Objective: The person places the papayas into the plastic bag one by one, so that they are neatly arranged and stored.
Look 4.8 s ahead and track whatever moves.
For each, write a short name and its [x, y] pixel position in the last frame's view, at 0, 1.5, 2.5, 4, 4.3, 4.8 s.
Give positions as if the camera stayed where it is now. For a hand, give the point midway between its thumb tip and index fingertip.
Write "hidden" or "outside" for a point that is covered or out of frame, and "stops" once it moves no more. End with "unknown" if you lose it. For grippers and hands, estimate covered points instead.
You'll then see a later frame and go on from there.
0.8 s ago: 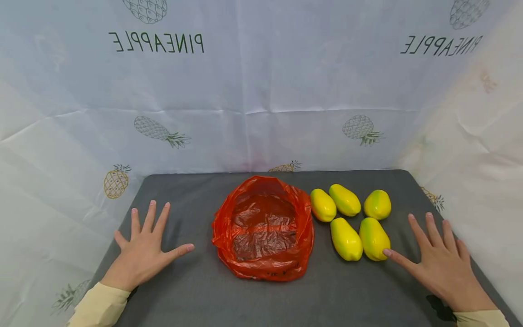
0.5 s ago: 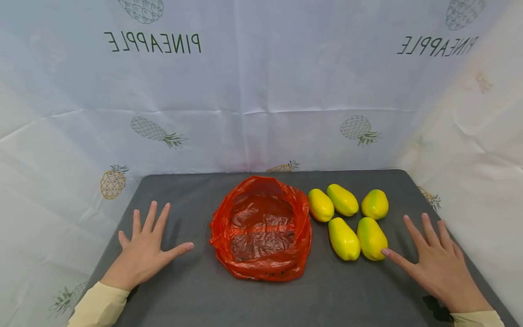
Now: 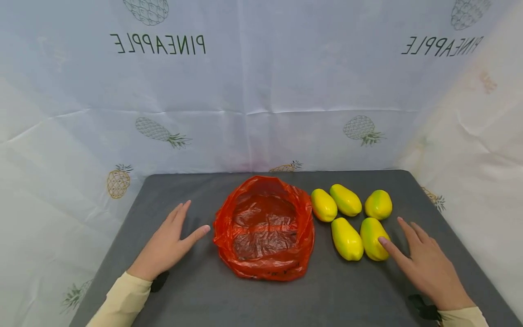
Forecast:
yellow papaya: [374, 239] [375, 235] [325, 201] [246, 204] stops
left hand: [195, 214] [224, 211] [227, 215] stops
right hand: [396, 230] [378, 229] [325, 194] [243, 205] stops

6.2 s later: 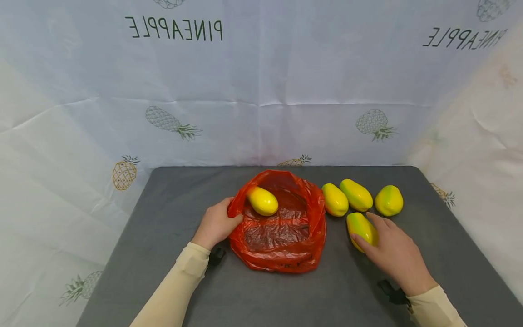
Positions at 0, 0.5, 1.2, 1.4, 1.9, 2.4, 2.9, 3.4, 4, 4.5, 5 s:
yellow papaya: [361, 232] [361, 231] [361, 230] [361, 226] [352, 213] [307, 202] [270, 214] [260, 220] [255, 228] stops
right hand: [362, 229] [363, 231] [361, 230] [361, 226] [350, 211] [306, 201] [267, 213] [258, 221] [250, 228] stops

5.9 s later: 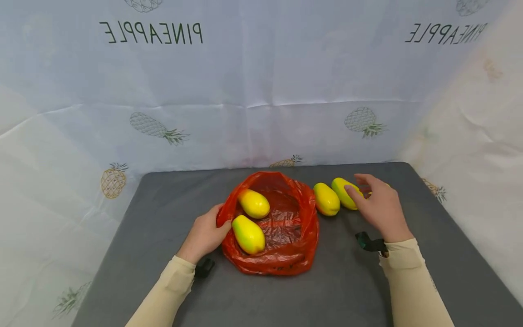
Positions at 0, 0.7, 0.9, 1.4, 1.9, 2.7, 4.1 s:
yellow papaya: [378, 198] [379, 197] [381, 197] [380, 196] [380, 196] [382, 189] [301, 182]
right hand: [353, 183] [386, 185] [388, 187] [387, 189] [388, 190] [388, 182] [296, 180]

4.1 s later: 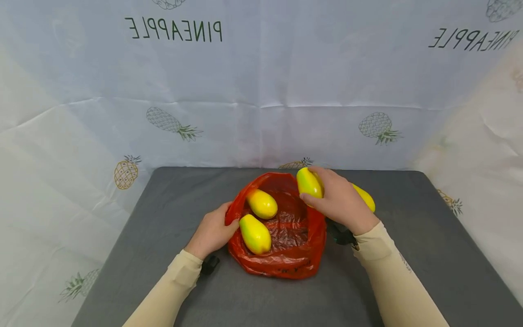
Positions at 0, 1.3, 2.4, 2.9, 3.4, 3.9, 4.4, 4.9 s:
yellow papaya: [311, 185] [278, 196] [277, 196] [287, 197] stops
right hand: [306, 183] [274, 198] [275, 200] [283, 200] [345, 186] [364, 189] [364, 191] [362, 194]

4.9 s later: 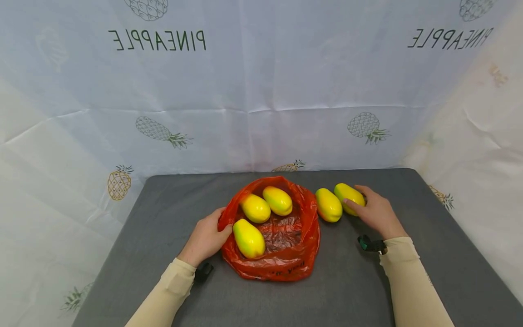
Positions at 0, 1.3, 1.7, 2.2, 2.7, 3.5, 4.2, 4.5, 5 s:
yellow papaya: [351, 199] [359, 193] [350, 191] [323, 197] [293, 212] [281, 234] [279, 242] stops
right hand: [352, 194] [362, 188] [351, 187] [324, 194] [292, 211] [276, 235] [276, 244] [277, 248] [276, 242]

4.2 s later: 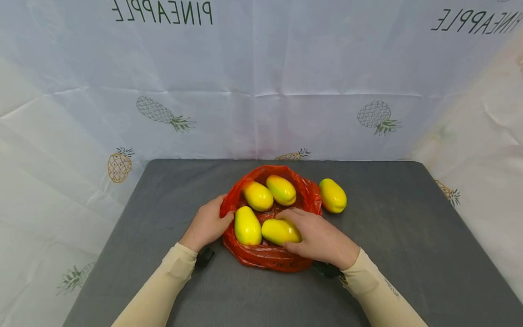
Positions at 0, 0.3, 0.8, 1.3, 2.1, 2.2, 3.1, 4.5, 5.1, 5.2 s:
yellow papaya: [333, 195] [333, 195] [333, 195] [333, 195] [335, 196] [335, 196] [335, 193] [324, 186] [292, 197] [289, 199]
right hand: [279, 235] [279, 239] [278, 233] [317, 182] [330, 185] [330, 185] [330, 186] [318, 185] [290, 196] [287, 198]

